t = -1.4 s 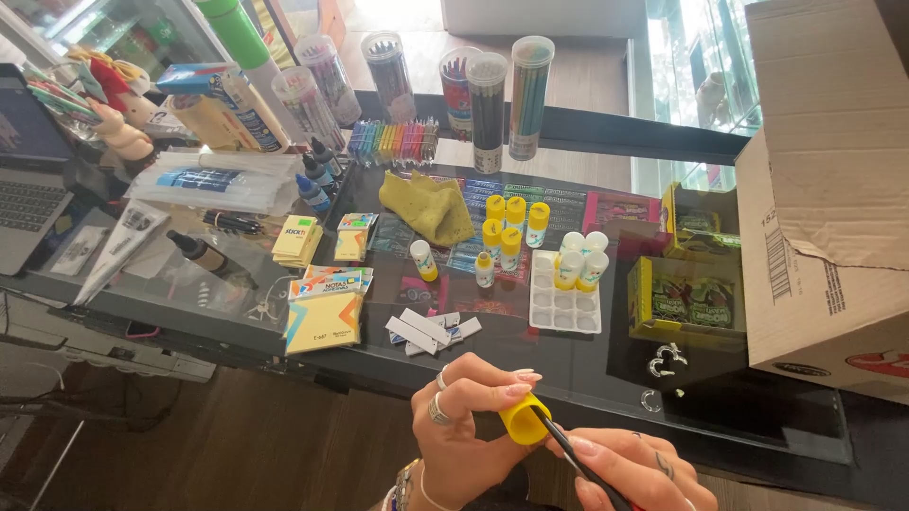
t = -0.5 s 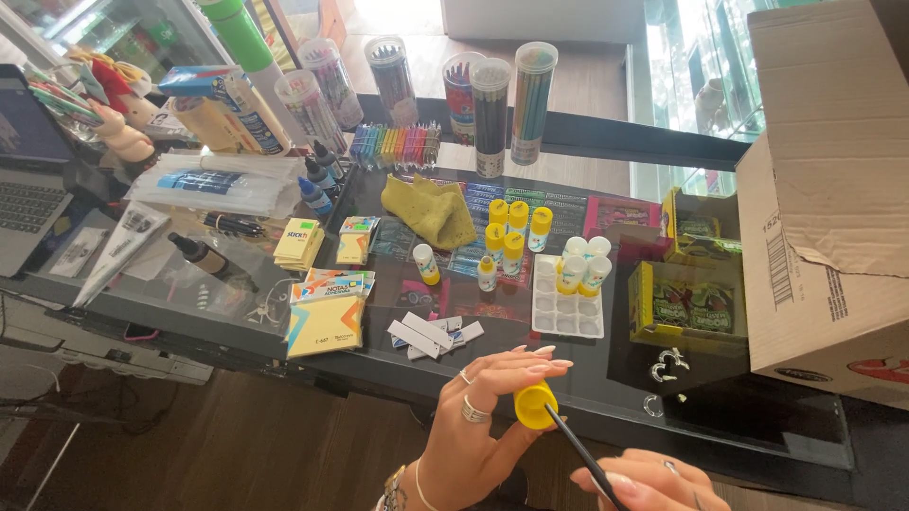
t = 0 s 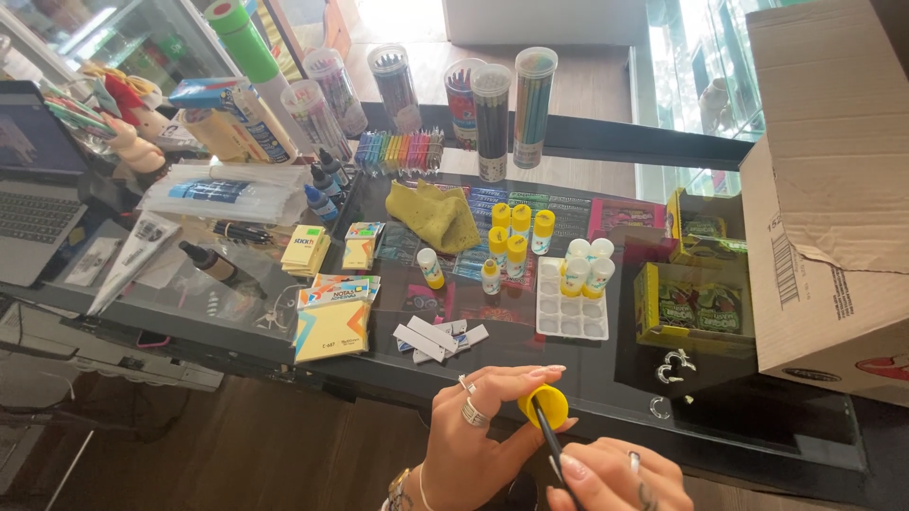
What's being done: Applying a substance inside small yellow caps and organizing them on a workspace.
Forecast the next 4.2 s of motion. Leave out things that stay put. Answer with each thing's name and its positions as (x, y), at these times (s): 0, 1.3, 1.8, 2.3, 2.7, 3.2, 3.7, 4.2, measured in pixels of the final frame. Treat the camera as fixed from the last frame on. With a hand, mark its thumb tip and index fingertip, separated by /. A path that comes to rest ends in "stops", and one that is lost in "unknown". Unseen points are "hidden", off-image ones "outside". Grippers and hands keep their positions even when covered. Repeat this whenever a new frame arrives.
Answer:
yellow cap: (544, 406) (545, 423) (545, 424) (544, 418) (549, 423) (539, 423) (541, 434) (541, 420)
black tool with red end: (564, 470) (614, 440) (622, 435) (592, 477) (606, 464) (599, 485) (602, 450) (576, 489)
left hand: (570, 420)/(543, 384) (570, 431)/(548, 403) (573, 434)/(548, 402) (572, 432)/(547, 397) (569, 429)/(549, 405) (568, 439)/(539, 402) (566, 436)/(544, 413) (563, 434)/(539, 398)
right hand: (557, 476)/(569, 450) (585, 424)/(583, 420) (599, 417)/(593, 421) (581, 470)/(587, 453) (572, 436)/(581, 433) (590, 490)/(596, 467) (570, 431)/(570, 433) (572, 493)/(580, 476)

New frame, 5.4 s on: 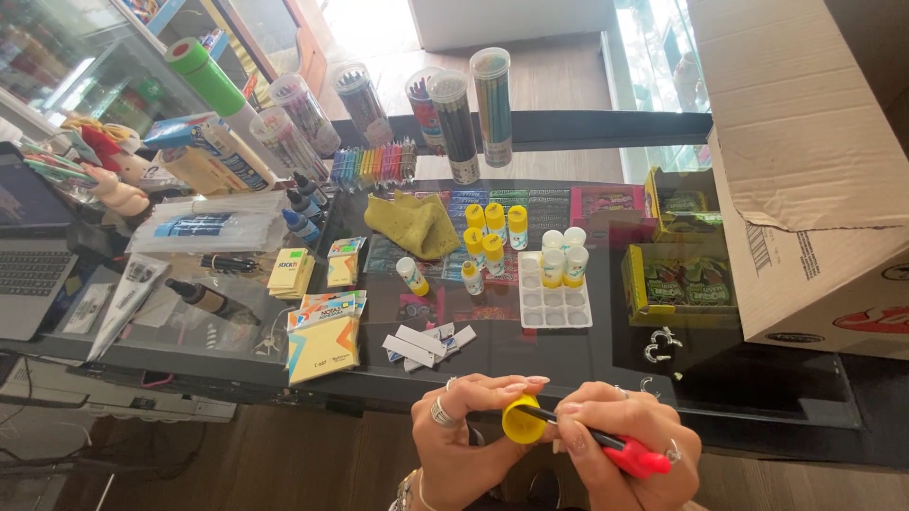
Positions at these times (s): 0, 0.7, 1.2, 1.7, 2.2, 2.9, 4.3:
black tool with red end: (594, 434) (602, 417) (606, 428) (617, 448) (628, 454) (563, 477) (617, 433)
right hand: (567, 415)/(564, 419) (584, 401)/(580, 410) (587, 412)/(582, 414) (597, 442)/(591, 429) (611, 448)/(605, 434) (537, 450)/(543, 444) (597, 416)/(589, 415)

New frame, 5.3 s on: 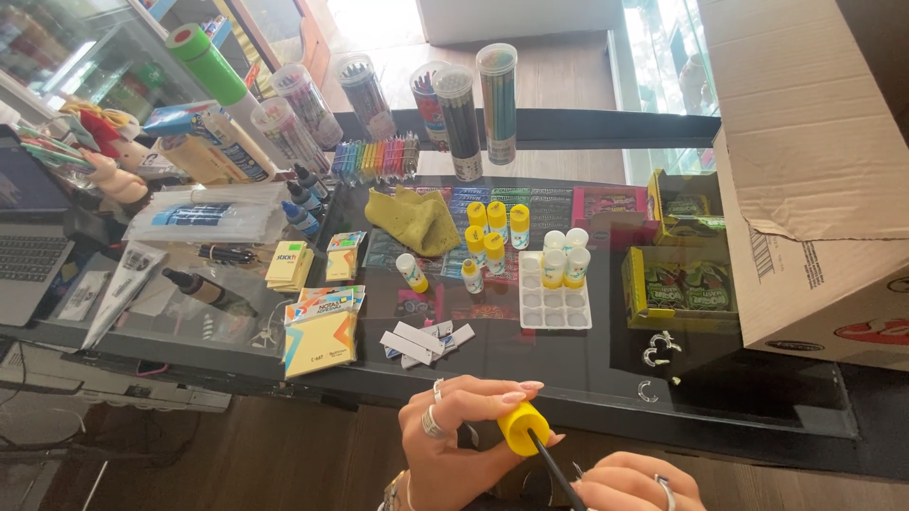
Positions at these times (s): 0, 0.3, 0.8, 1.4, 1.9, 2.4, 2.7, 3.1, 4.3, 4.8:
yellow cap: (524, 429) (522, 431) (516, 424) (515, 422) (518, 419) (513, 419) (512, 421) (507, 416) (518, 417) (518, 415)
black tool with red end: (571, 494) (554, 493) (554, 483) (579, 474) (527, 476) (592, 462) (602, 449) (614, 453) (607, 431) (590, 477)
left hand: (559, 441)/(517, 409) (554, 441)/(514, 411) (548, 432)/(506, 406) (547, 431)/(506, 400) (556, 426)/(508, 402) (542, 427)/(502, 404) (539, 428)/(502, 402) (535, 425)/(498, 398) (545, 425)/(508, 399) (545, 431)/(512, 394)
right hand: (573, 498)/(567, 492) (545, 492)/(555, 507) (561, 472)/(555, 474) (593, 489)/(590, 464) (533, 477)/(539, 483) (562, 431)/(566, 432) (578, 425)/(578, 434) (604, 437)/(599, 440) (593, 411)/(584, 420) (591, 464)/(589, 463)

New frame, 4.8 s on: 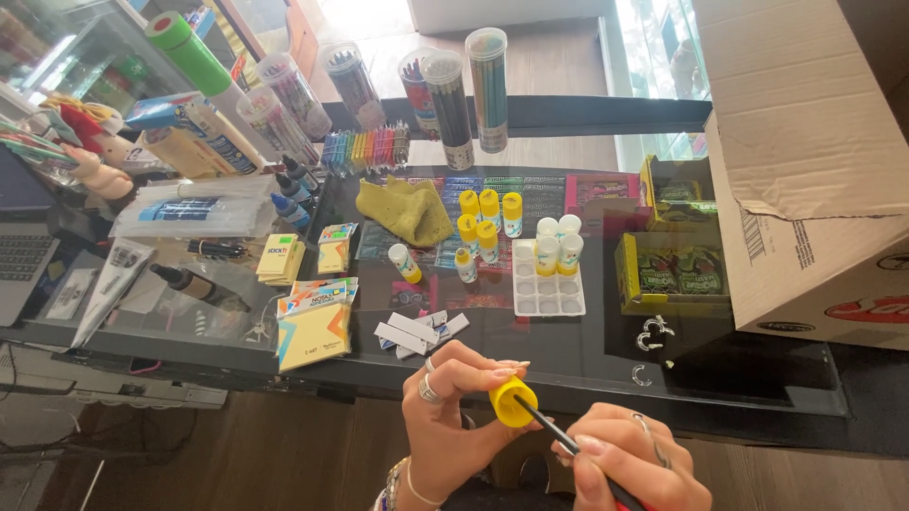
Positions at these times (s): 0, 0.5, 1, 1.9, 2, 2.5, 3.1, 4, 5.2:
black tool with red end: (587, 460) (594, 437) (602, 458) (570, 469) (555, 464) (606, 432) (596, 451) (626, 429) (591, 454)
left hand: (541, 417)/(508, 381) (539, 412)/(510, 383) (542, 417)/(509, 380) (552, 414)/(511, 384) (552, 411)/(512, 385) (547, 410)/(514, 382) (552, 406)/(519, 377) (556, 407)/(525, 377) (542, 408)/(516, 370)
right hand: (587, 447)/(586, 447) (560, 411)/(561, 410) (610, 453)/(607, 446) (568, 477)/(571, 456) (551, 477)/(558, 447) (581, 408)/(581, 417) (600, 451)/(599, 442) (605, 404)/(602, 409) (579, 434)/(579, 429)

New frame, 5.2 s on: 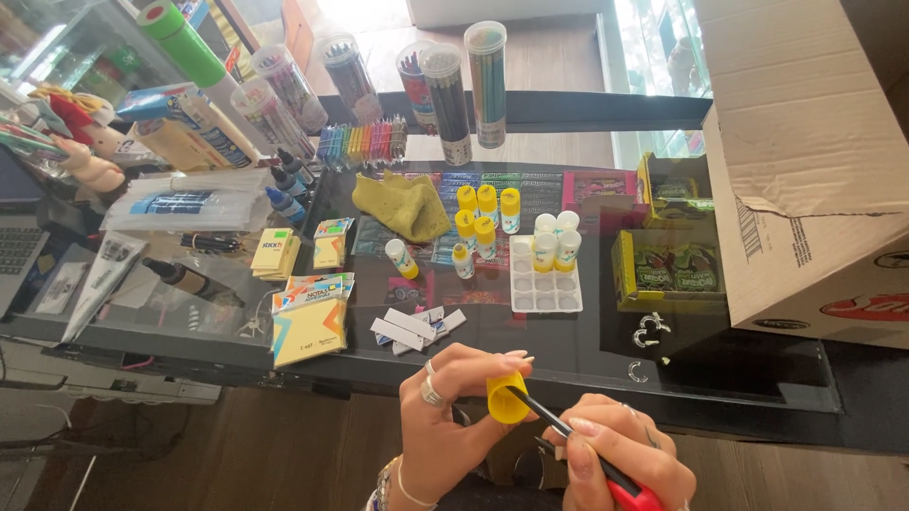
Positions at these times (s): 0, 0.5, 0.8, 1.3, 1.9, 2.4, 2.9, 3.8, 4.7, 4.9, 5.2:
black tool with red end: (589, 451) (554, 456) (574, 406) (602, 406) (633, 413) (610, 452) (578, 412) (560, 388) (582, 404) (586, 401) (629, 431)
left hand: (540, 405)/(515, 367) (529, 396)/(516, 375) (534, 400)/(513, 375) (543, 404)/(523, 375) (549, 407)/(529, 374) (541, 397)/(529, 371) (535, 384)/(529, 367) (527, 376)/(521, 364) (529, 393)/(522, 378) stops
right hand: (577, 432)/(577, 427) (527, 431)/(533, 420) (547, 392)/(544, 396) (579, 386)/(576, 402) (623, 399)/(614, 405) (585, 433)/(580, 431) (544, 405)/(552, 409) (518, 381)/(536, 394) (525, 413)/(565, 420) (530, 414)/(568, 414) (548, 412)/(601, 432)

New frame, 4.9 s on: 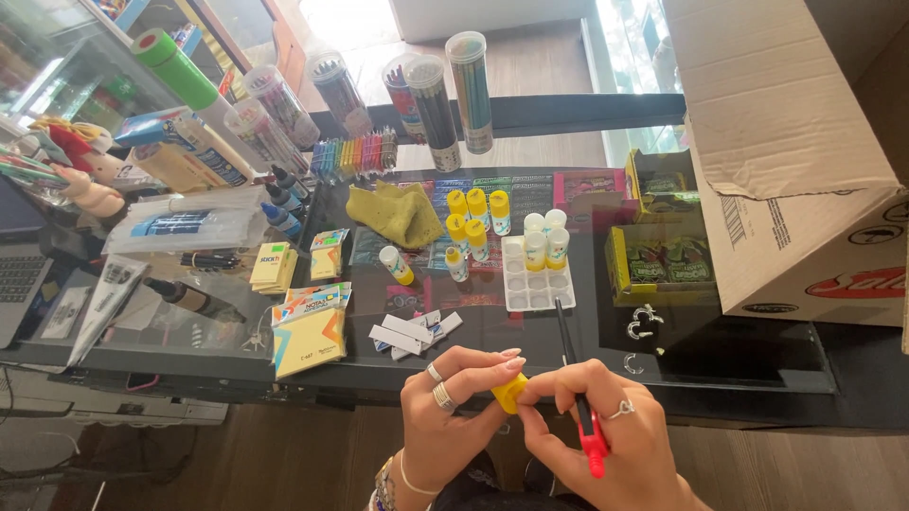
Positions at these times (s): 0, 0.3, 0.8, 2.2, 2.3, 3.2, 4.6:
yellow cap: (510, 392) (510, 388) (516, 380) (517, 383) (509, 375) (487, 351) (444, 256)
black tool with red end: (577, 389) (617, 415) (567, 396) (585, 355) (595, 346) (712, 309) (626, 235)
small whitish curved scrap: hidden hidden hidden hidden (524, 401) (644, 313) (659, 317)
left hand: (523, 384)/(514, 372) (518, 382)/(513, 366) (523, 372)/(525, 352) (531, 376)/(523, 368) (527, 372)/(515, 358) (505, 367)/(483, 336) (460, 264)/(438, 234)
right hand: (523, 406)/(559, 403) (540, 402)/(591, 418) (525, 387)/(555, 414) (528, 398)/(577, 379) (536, 399)/(591, 372) (653, 314)/(694, 321) (623, 249)/(648, 231)

